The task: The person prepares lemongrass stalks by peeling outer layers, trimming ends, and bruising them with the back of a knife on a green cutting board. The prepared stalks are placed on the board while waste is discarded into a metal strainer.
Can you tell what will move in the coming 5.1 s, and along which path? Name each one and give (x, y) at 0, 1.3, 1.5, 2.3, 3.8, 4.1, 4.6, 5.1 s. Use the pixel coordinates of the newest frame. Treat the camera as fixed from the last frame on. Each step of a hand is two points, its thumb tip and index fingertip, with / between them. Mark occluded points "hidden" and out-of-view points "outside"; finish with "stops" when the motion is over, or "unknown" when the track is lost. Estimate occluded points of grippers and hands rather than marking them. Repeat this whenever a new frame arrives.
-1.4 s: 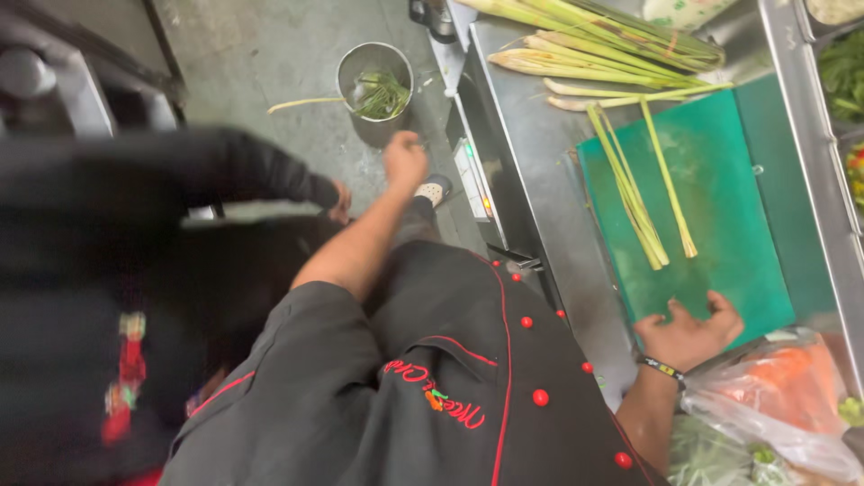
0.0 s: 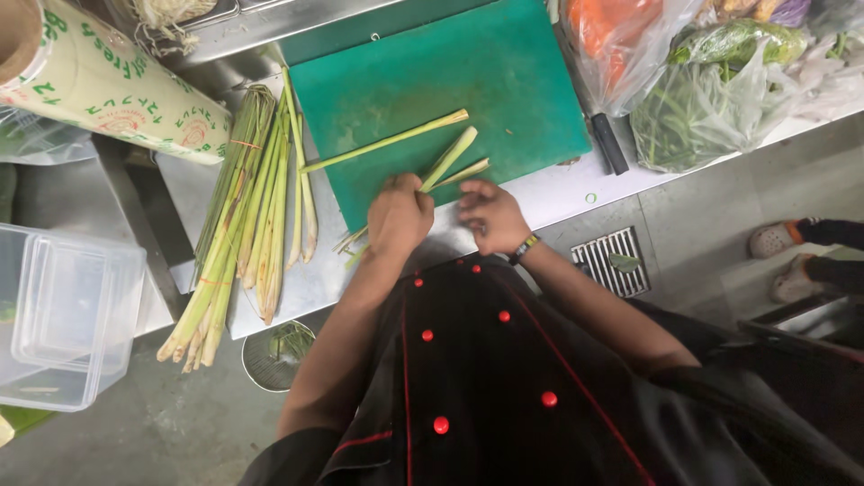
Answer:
slender peeled lemongrass stalk: (462, 173) (510, 126) (504, 104) stops
pale lemongrass stalk with flat end: (443, 163) (415, 178) (382, 169) (413, 146) (320, 157) (337, 126) (430, 155) (511, 172)
left hand: (420, 194)/(417, 184) (391, 206)/(385, 200) (380, 202)/(385, 210) (416, 165)/(399, 136) (260, 131)/(280, 112) (316, 127)/(325, 95) (434, 108)/(443, 109) (509, 179)/(508, 161)
right hand: (477, 226)/(463, 219) (524, 135)/(517, 112) (492, 158)/(482, 138) (458, 131)/(442, 120) (459, 223)/(444, 224) (428, 229)/(406, 202) (462, 221)/(449, 211) (551, 237)/(574, 229)

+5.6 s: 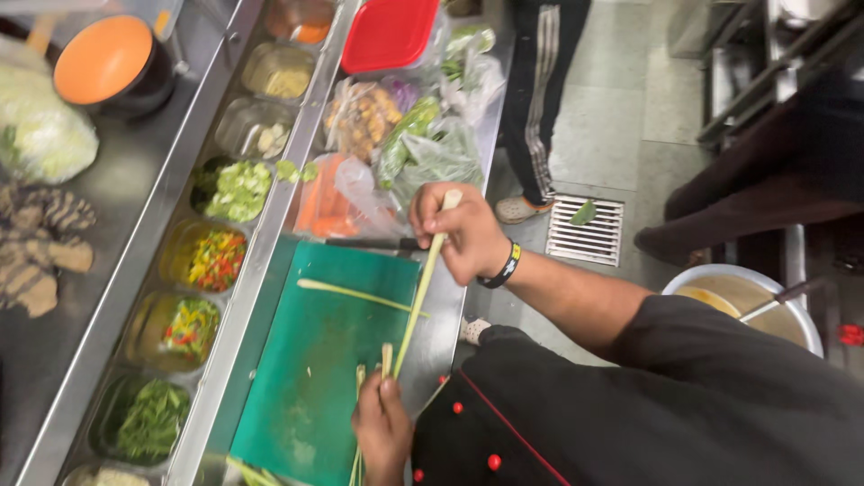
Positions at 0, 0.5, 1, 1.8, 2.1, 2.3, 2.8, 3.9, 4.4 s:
pale lemongrass stalk with flat end: (424, 283) (499, 261) (469, 264) (518, 213) (432, 294) (394, 361) (409, 398) outside outside
bunch of lemongrass husks: (360, 392) (328, 338) (226, 365) stops
left hand: (386, 382)/(387, 374) (318, 360)/(302, 351) (360, 336)/(342, 332) (427, 355)/(413, 345) (411, 360)/(402, 347) (387, 364)/(382, 346) (366, 411)/(351, 378) outside outside
right hand: (441, 237)/(437, 227) (504, 221)/(501, 220) (481, 317)/(473, 304) (518, 261)/(516, 255) (487, 339)/(470, 338) (472, 390)/(458, 395) (498, 432)/(490, 439) (453, 451)/(452, 458) outside

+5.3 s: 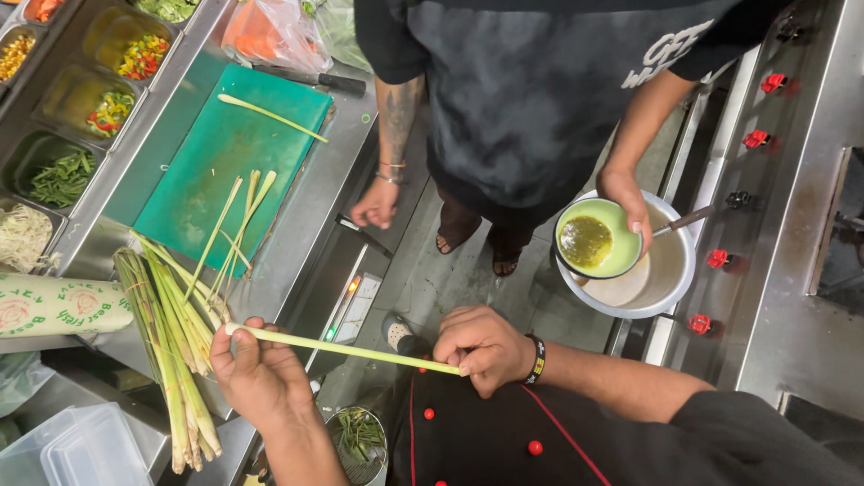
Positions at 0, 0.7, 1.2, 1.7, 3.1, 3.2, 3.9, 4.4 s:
pale lemongrass stalk with flat end: (344, 350) (320, 358) (322, 357) (363, 329) (397, 357) (386, 354) (343, 201) (359, 180)
bunch of lemongrass husks: (236, 232) (236, 232) (236, 232) (236, 232) (236, 232) (236, 232) (236, 232) (355, 264)
left hand: (240, 332)/(228, 327) (215, 358)/(192, 361) (232, 356)/(200, 360) (283, 329)/(260, 323) (309, 359)/(335, 347) (297, 359)/(325, 348) (325, 286)/(308, 289) (365, 266)/(354, 265)
right hand: (452, 362)/(453, 363) (463, 367)/(457, 358) (465, 370)/(453, 365) (472, 350)/(456, 350) (488, 360)/(476, 366) (474, 354)/(461, 361) (395, 227)/(385, 218) (381, 188)/(370, 188)

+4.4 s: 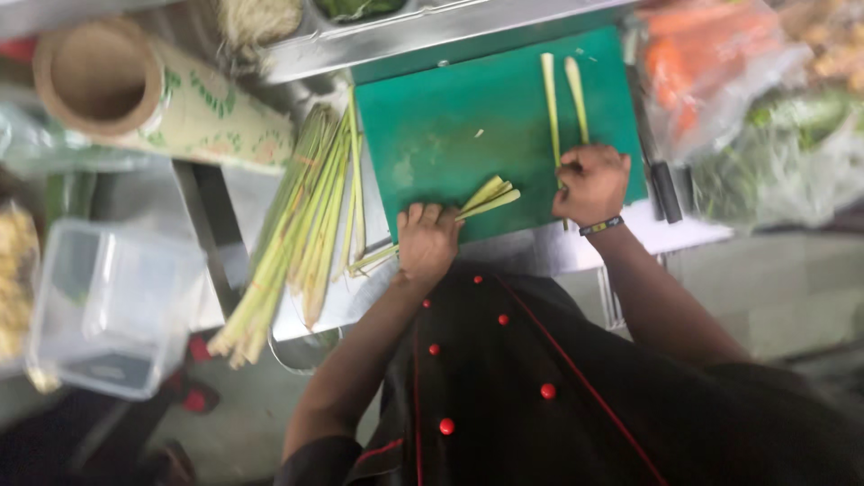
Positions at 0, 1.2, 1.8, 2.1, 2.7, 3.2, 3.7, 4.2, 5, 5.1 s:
pale lemongrass stalk with flat end: (555, 135) (576, 103) stops
bunch of lemongrass husks: (459, 216) (334, 315) stops
long lemongrass stalk: (358, 175) (358, 175) (358, 175) (358, 175) (387, 164) (397, 173) (448, 188) (440, 208) stops
black-handled knife: (655, 155) (655, 155) (655, 155) (655, 155) (655, 155) (655, 155) (683, 126) (657, 197) (510, 184) (503, 179)
left hand: (463, 226)/(456, 211) (277, 368)/(285, 364) (313, 333)/(302, 334) (369, 238)/(353, 229) (399, 225)/(406, 218) (476, 220)/(464, 217) (483, 191)/(490, 184) (491, 195)/(492, 184) stops
right hand: (566, 192)/(562, 179) (513, 149)/(502, 128) (509, 140)/(496, 125) (505, 144)/(499, 123) (506, 140)/(499, 115) (498, 226)/(487, 226) (672, 175)/(699, 139) (623, 267)/(607, 260) (548, 230)/(555, 220) (539, 230)/(549, 223)

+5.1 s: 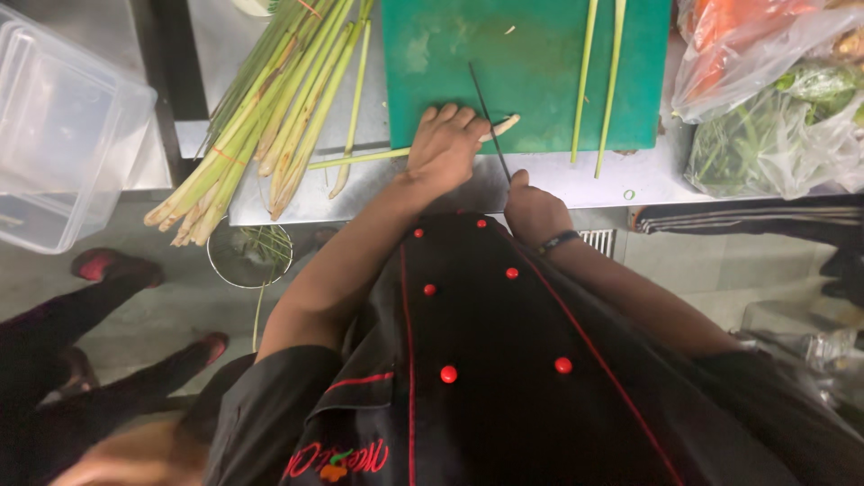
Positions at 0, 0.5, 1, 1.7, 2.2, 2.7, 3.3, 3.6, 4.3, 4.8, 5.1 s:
long lemongrass stalk: (416, 150) (420, 152) (484, 75) (349, 117) (341, 150) (352, 137) (287, 141) (287, 141) (283, 136) (300, 149) (345, 129)
lemongrass outer layer: hidden hidden hidden hidden hidden hidden hidden hidden hidden (290, 137) (288, 169)
black-handled knife: (493, 132) (498, 130) (669, 92) (614, 143) stops
left hand: (475, 146)/(485, 134) (477, 147)/(486, 132) (482, 100)/(472, 54) (295, 106)/(293, 88) (290, 123)/(300, 122) (295, 150)/(300, 133) (319, 131)/(291, 109) (321, 137)/(297, 116) (307, 130)/(300, 123) (280, 125)/(283, 121) (230, 143)/(235, 137)
right hand: (512, 196)/(524, 190) (511, 209)/(523, 188) (630, 170)/(629, 156) (412, 142)/(400, 138) (384, 173)/(375, 167) (365, 125)/(346, 113) (352, 140)/(313, 131) (341, 115)/(319, 104) (319, 141)/(300, 113) (342, 133)/(335, 128) (408, 71)/(401, 50)

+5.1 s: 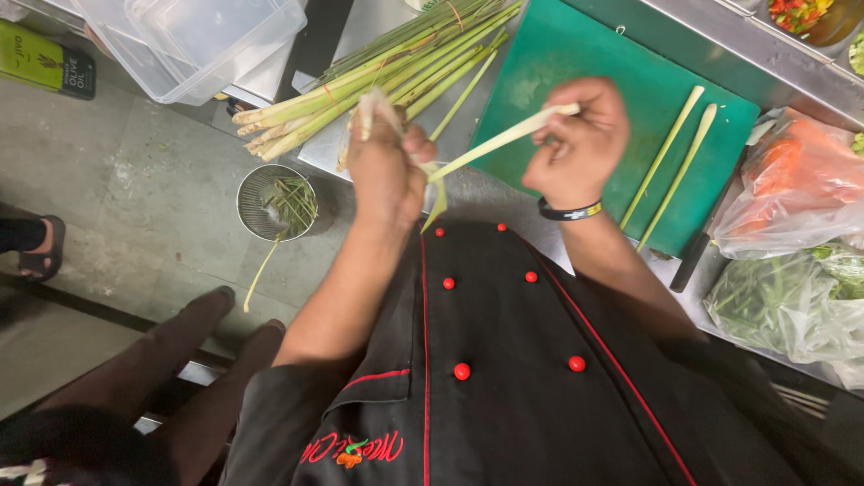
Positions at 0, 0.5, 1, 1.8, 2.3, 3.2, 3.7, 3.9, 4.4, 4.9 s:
long lemongrass stalk: (502, 139) (724, 179) (700, 191) stops
lemongrass outer layer: (405, 149) (331, 185) (250, 192) (267, 203) (267, 203) hidden hidden hidden hidden hidden
short thin lemongrass stalk: (463, 97) (463, 97) (463, 97) (463, 97) (497, 102) (564, 164) (538, 167) (535, 165) stops
black-handled knife: (698, 243) (698, 243) (698, 243) (698, 243) (711, 225) (703, 211) (624, 159) (609, 156) (605, 151) (594, 165)
left hand: (379, 107)/(386, 104) (267, 123)/(273, 124) (90, 192)/(149, 168) (349, 230)/(330, 225) (435, 164)/(429, 126) (549, 163)/(551, 150) (548, 163)/(554, 153) (551, 167)/(553, 161) stops
right hand: (561, 115)/(565, 97) (815, 115)/(832, 95) (603, 151)/(607, 126) (575, 188)/(581, 173) (659, 263)/(665, 247) (592, 277)/(591, 273) (560, 239)/(580, 218) (558, 254)/(553, 240) (553, 241)/(548, 228) (558, 245)/(569, 237)

